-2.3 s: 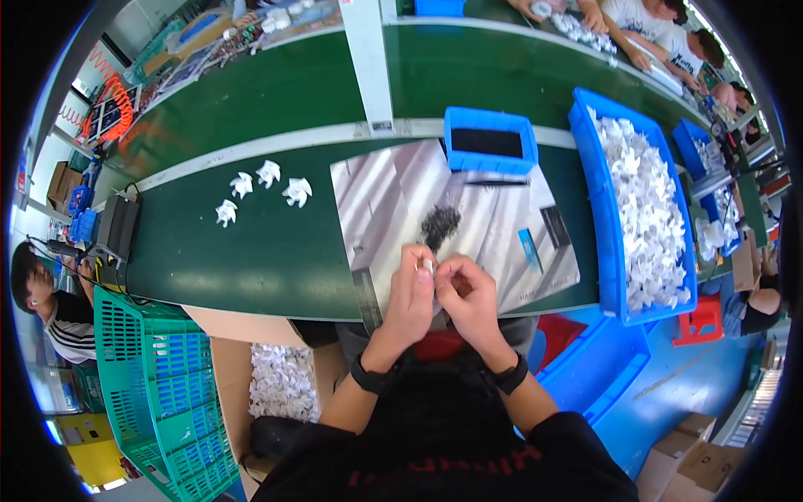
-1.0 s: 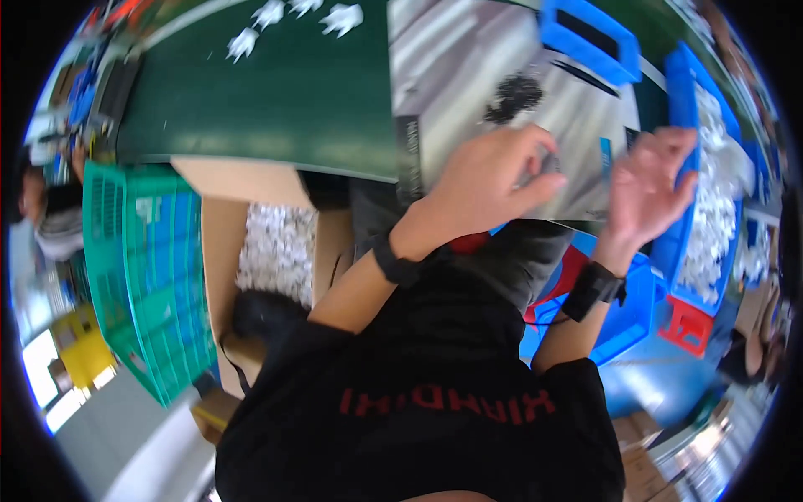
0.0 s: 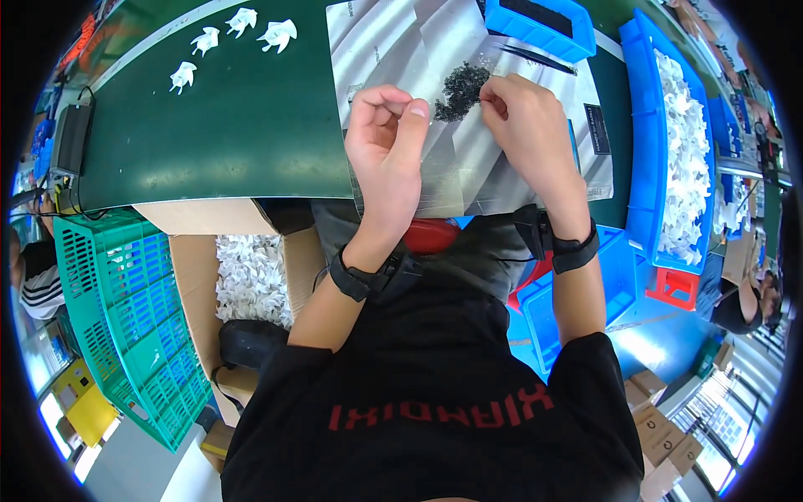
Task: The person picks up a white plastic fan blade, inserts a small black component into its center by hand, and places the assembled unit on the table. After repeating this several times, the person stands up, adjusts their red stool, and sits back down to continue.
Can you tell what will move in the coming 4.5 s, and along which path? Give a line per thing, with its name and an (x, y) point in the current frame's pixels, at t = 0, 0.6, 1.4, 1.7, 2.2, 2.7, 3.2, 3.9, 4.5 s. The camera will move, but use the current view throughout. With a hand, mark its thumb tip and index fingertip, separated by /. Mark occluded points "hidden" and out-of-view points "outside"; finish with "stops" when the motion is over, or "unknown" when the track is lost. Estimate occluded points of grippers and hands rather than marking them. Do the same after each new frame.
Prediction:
white plastic fan blade: (466, 153) (421, 144) (476, 139) hidden hidden hidden hidden hidden hidden
red plastic stool: (430, 236) (430, 236) (430, 236) (430, 236) (414, 234) (429, 236) (436, 298) (442, 305) (427, 303)
open cardboard box of white fan blades: (248, 289) (248, 289) (248, 289) (248, 289) (248, 289) (250, 290) (256, 308) (261, 305) (267, 311)
left hand: (421, 104)/(405, 97) (411, 99)/(420, 82) (404, 99)/(439, 78) (387, 100)/(425, 88) (362, 171)/(367, 169) (309, 273)/(299, 265) (304, 282)/(299, 279) (309, 250)/(300, 244) (294, 242)/(267, 235)
right hand: (492, 103)/(492, 96) (433, 149)/(431, 141) (491, 151)/(488, 127) (651, 168)/(638, 122) (428, 244)/(418, 234) (408, 238)/(407, 223) (390, 302)/(390, 283) (447, 317)/(444, 295) (430, 305)/(430, 295)

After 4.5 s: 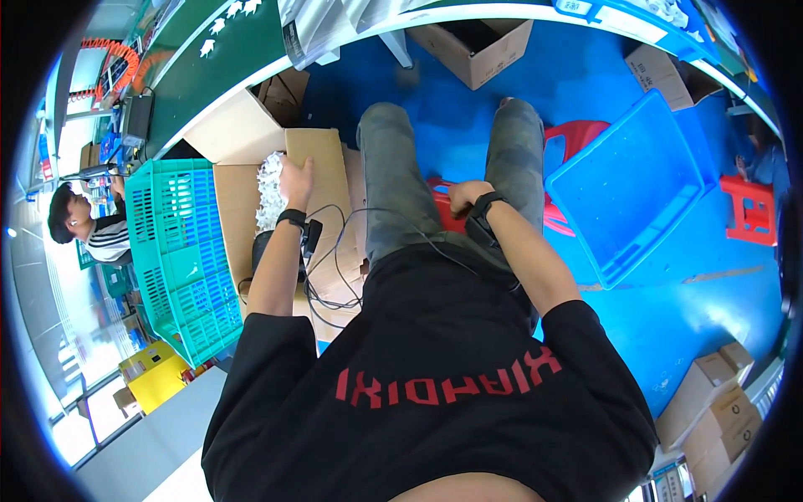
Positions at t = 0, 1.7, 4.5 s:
red plastic stool: (448, 208) (442, 244) (442, 244)
open cardboard box of white fan blades: (282, 213) (332, 206) (332, 206)
right hand: (454, 213)/(456, 206) (516, 181)/(506, 161) (443, 147)/(446, 145)

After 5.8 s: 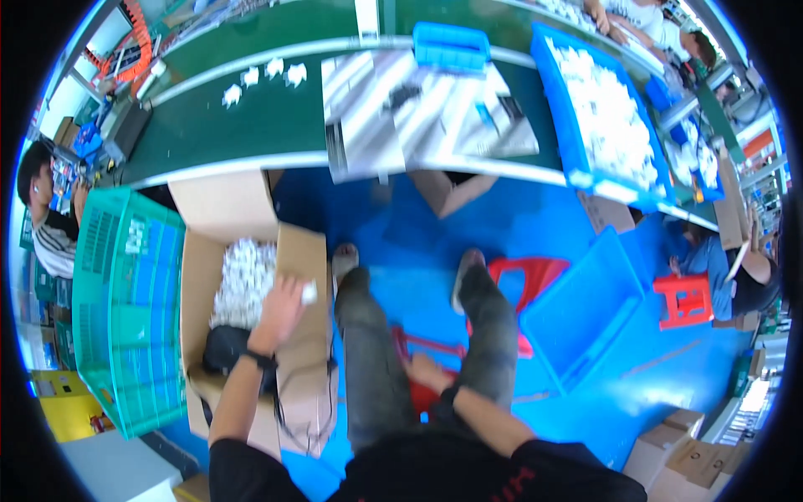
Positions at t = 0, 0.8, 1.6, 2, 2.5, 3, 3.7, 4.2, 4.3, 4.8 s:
red plastic stool: (427, 376) (408, 324) (415, 321) (413, 298) (406, 269) stops
white cylindrical plastic housing: (309, 292) (308, 297) (309, 257) (310, 259) (260, 217) (288, 52) outside outside stops
open cardboard box of white fan blades: (253, 314) (247, 301) (246, 302) (245, 301) (234, 283) stops
left hand: (302, 306)/(306, 285) (314, 327)/(310, 308) (316, 289)/(311, 271) (316, 293)/(313, 271) (262, 237)/(243, 227) (275, 58)/(289, 57) (298, 14)/(311, 15) (269, 123)/(273, 121) (270, 123)/(273, 121) (276, 124)/(278, 122)
right hand: (401, 361)/(411, 364) (386, 305)/(389, 304) (403, 317)/(404, 318) (380, 254)/(377, 256) (469, 203)/(463, 202) (502, 233)/(497, 235) (484, 219)/(478, 220) (462, 218)/(461, 217) (462, 219)/(462, 218) (471, 221)/(470, 227)

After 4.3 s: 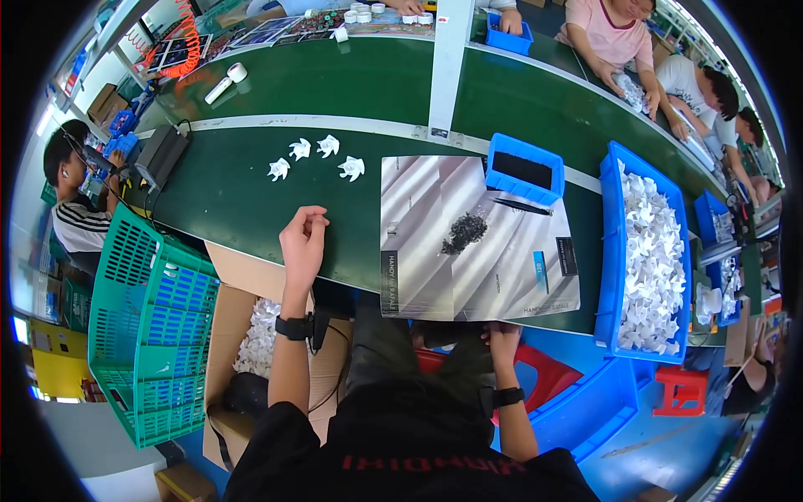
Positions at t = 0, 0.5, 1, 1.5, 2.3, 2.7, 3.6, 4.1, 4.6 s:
white cylindrical plastic housing: (341, 34) (341, 34) (341, 34) (341, 34) (341, 34) (341, 34) (341, 34) (540, 139) (543, 121)
left hand: (319, 216)/(323, 213) (326, 219)/(328, 216) (327, 220)/(329, 216) (327, 220)/(329, 216) (327, 220)/(329, 216) (327, 220)/(329, 215) (330, 224)/(332, 219) (336, 230)/(339, 224) (337, 231)/(340, 226)

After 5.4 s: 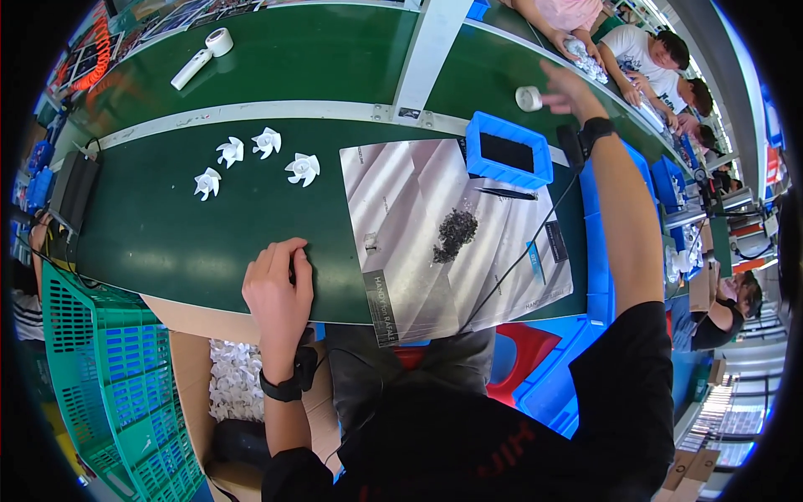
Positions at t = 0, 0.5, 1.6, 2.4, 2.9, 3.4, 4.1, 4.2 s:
right hand: (540, 57)/(547, 68) (569, 17)/(562, 23) (574, 118)/(573, 116) unknown

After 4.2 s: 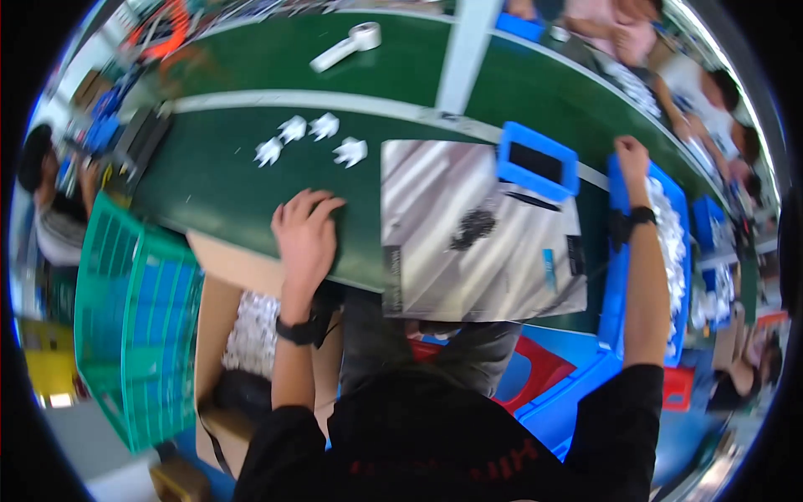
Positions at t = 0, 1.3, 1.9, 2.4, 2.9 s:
left hand: (321, 218)/(335, 203) (302, 240)/(325, 214) (303, 236)/(324, 213) (318, 222)/(323, 211) (314, 221)/(325, 211)
right hand: (614, 139)/(613, 138) (599, 138)/(598, 137) (597, 138)/(596, 138) unknown

